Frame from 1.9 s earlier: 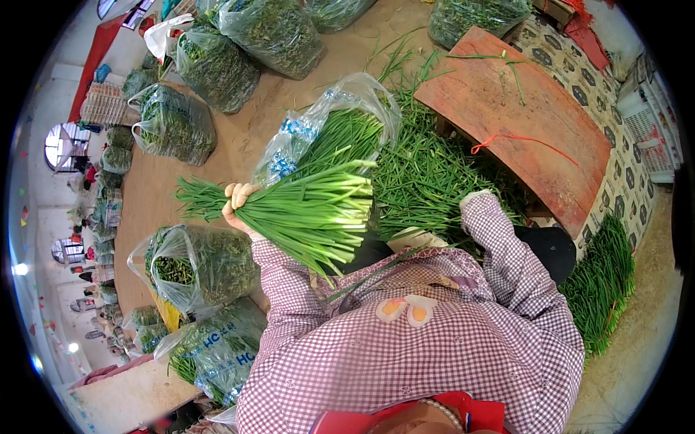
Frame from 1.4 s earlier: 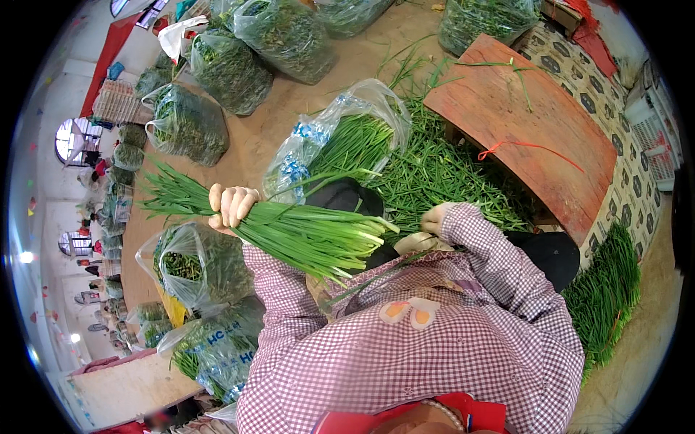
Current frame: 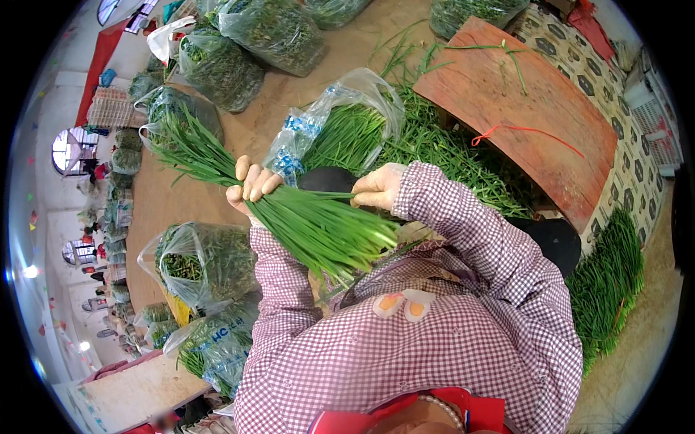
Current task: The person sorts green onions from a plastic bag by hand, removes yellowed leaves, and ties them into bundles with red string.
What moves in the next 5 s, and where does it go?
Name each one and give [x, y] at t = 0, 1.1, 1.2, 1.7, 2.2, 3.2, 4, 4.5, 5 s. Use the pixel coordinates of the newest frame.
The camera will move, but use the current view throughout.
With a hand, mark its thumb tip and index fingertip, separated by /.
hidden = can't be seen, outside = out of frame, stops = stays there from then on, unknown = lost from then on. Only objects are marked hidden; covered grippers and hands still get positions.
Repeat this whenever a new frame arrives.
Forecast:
bunch of green onions: [280, 206] [293, 175] [300, 168] [309, 145] [430, 109] [494, 109] [472, 112] [460, 103] [435, 118]
left hand: [237, 190]/[240, 184] [262, 142]/[265, 132] [274, 136]/[279, 125] [297, 108]/[303, 95] [447, 68]/[427, 48] [415, 197]/[412, 173] [354, 160]/[371, 162] [430, 199]/[430, 183] [425, 177]/[425, 178]
right hand: [359, 204]/[357, 200] [336, 176]/[341, 178] [328, 157]/[332, 164] [350, 146]/[363, 91] [418, 133]/[395, 113] [504, 81]/[464, 56] [473, 98]/[438, 76] [460, 91]/[429, 71] [436, 99]/[403, 84]

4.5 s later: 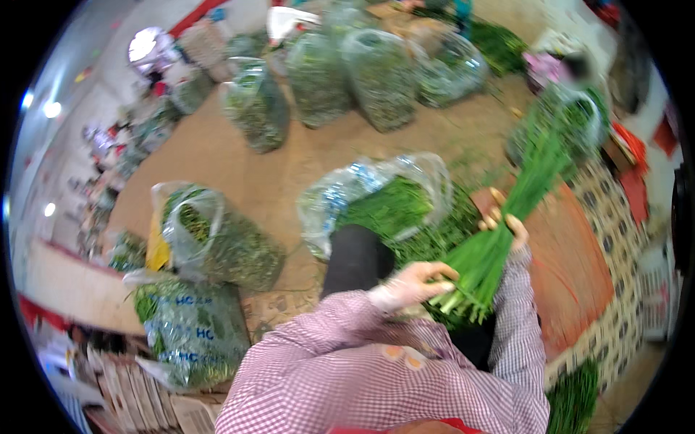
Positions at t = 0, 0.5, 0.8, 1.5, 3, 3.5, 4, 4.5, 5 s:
bunch of green onions: [504, 226] [480, 229] [478, 233] [490, 224] [534, 261] [549, 281] [569, 297] [569, 284] [553, 270]
left hand: [447, 289]/[452, 277] [450, 271]/[449, 271] [445, 269]/[446, 275] [442, 270]/[438, 255] [435, 269]/[436, 278] [470, 291]/[469, 288] [399, 283]/[396, 279] [495, 308]/[505, 301] [489, 293]/[489, 290]
right hand: [509, 217]/[493, 191] [489, 215]/[470, 191] [488, 217]/[470, 195] [491, 206]/[476, 188] [557, 248]/[537, 213] [570, 270]/[556, 232] [594, 293]/[590, 251] [590, 280]/[587, 240] [568, 261]/[560, 228]

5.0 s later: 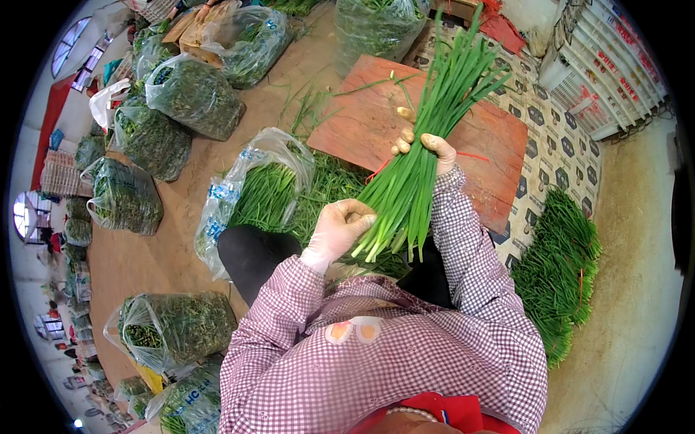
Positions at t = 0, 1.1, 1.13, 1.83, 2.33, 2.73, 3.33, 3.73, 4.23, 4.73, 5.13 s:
bunch of green onions: [421, 154] [412, 140] [411, 140] [434, 136] [451, 134] [394, 160] [337, 219] [310, 215] [313, 216] [314, 199] [363, 152]
left hand: [371, 219]/[370, 216] [369, 220]/[374, 209] [369, 220]/[374, 209] [339, 230]/[345, 229] [309, 237]/[311, 224] [310, 184]/[330, 172] [332, 256]/[359, 239] [328, 265]/[347, 238] [315, 262]/[348, 249] [316, 235]/[351, 232] [322, 248]/[335, 253]
right hand: [429, 136]/[400, 110] [419, 124]/[403, 101] [417, 124]/[402, 102] [449, 117]/[436, 94] [471, 111]/[455, 95] [389, 133]/[375, 125] [321, 222]/[332, 192] [295, 232]/[304, 193] [304, 236]/[300, 216] [303, 196]/[302, 190] [352, 127]/[350, 120]

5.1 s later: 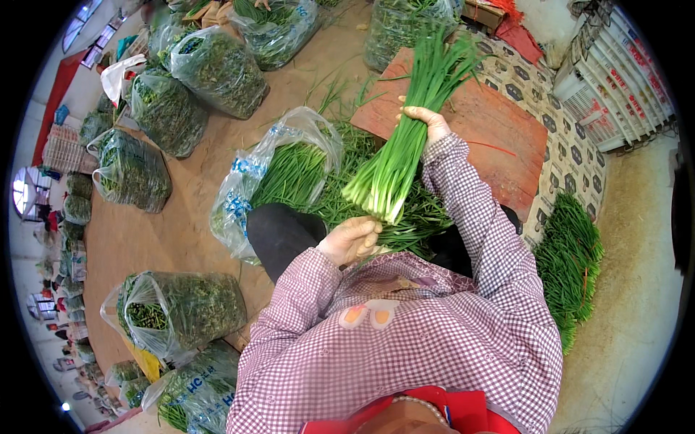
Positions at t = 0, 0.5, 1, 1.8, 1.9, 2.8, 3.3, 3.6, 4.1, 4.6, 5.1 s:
bunch of green onions: [413, 132] [471, 111] [546, 135] [532, 156] [525, 154] [506, 142] [499, 137] [499, 137] [498, 134] [502, 130] [504, 136]
red string: [481, 144] [481, 144] [481, 144] [493, 154] [495, 147] [514, 173] stops
left hand: [367, 222]/[380, 228] [371, 222]/[380, 228] [446, 184]/[441, 154] [477, 179]/[482, 152] [473, 169]/[481, 146] [486, 186]/[471, 141] [490, 187]/[472, 145] [489, 187]/[473, 144] [490, 189]/[474, 147] [491, 188]/[471, 152] [484, 172]/[471, 150]
right hand: [406, 108]/[401, 102] [472, 86]/[466, 86] [555, 118]/[550, 114] [535, 141]/[526, 132] [525, 138]/[517, 131] [521, 139]/[527, 145] [527, 158]/[530, 160] [519, 145]/[521, 144] [514, 135]/[513, 133] [492, 129]/[483, 116] [479, 147]/[472, 134]

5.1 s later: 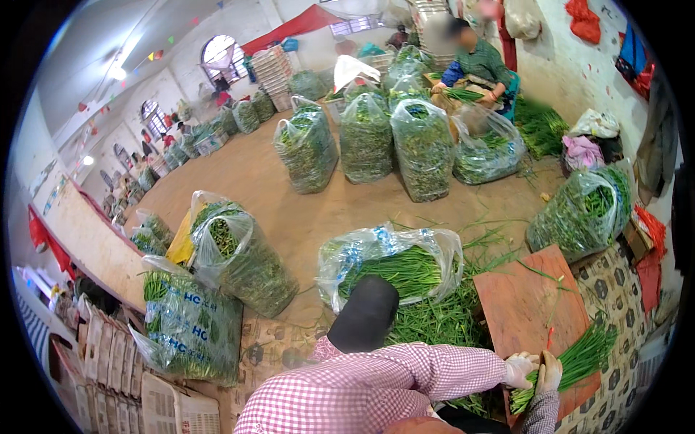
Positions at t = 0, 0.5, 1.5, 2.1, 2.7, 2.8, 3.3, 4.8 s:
left hand: [525, 386]/[534, 364] [385, 281]/[396, 254] [311, 267]/[329, 262] [290, 278]/[296, 281] [312, 304]/[319, 305] [320, 305]/[328, 307] [356, 292]/[350, 290] [337, 294]/[337, 289]
right hand: [542, 365]/[546, 352] [539, 353]/[553, 329] [347, 288]/[332, 238] [415, 235]/[417, 246] [417, 320]/[418, 319] [415, 320]/[416, 320] [410, 285]/[408, 286] [381, 320]/[378, 306]

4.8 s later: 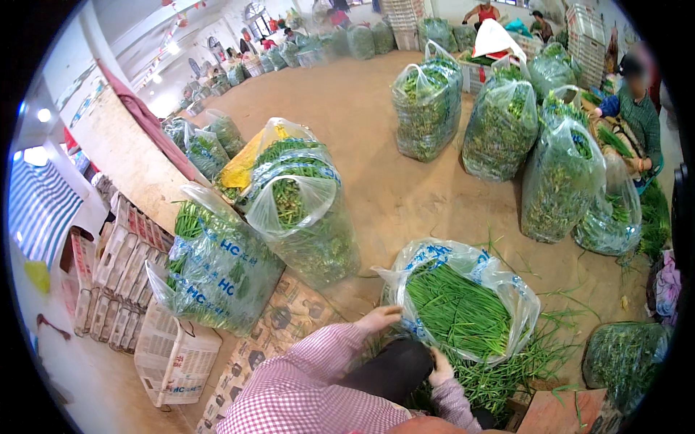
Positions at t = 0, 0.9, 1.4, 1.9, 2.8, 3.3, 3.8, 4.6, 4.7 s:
left hand: [401, 319]/[403, 307] [349, 356]/[362, 264] [349, 368]/[369, 269] [390, 370]/[417, 318] [376, 346]/[390, 321] [385, 346]/[397, 321] [437, 325]/[443, 316] [455, 348]/[479, 315] [455, 347]/[479, 313]
right hand: [428, 363]/[434, 346] [438, 390]/[493, 287] [422, 407]/[487, 310] [416, 409]/[469, 325] [422, 407]/[469, 338] [432, 398]/[468, 347] [460, 377]/[465, 374] [485, 356]/[493, 360] [486, 358]/[489, 362]

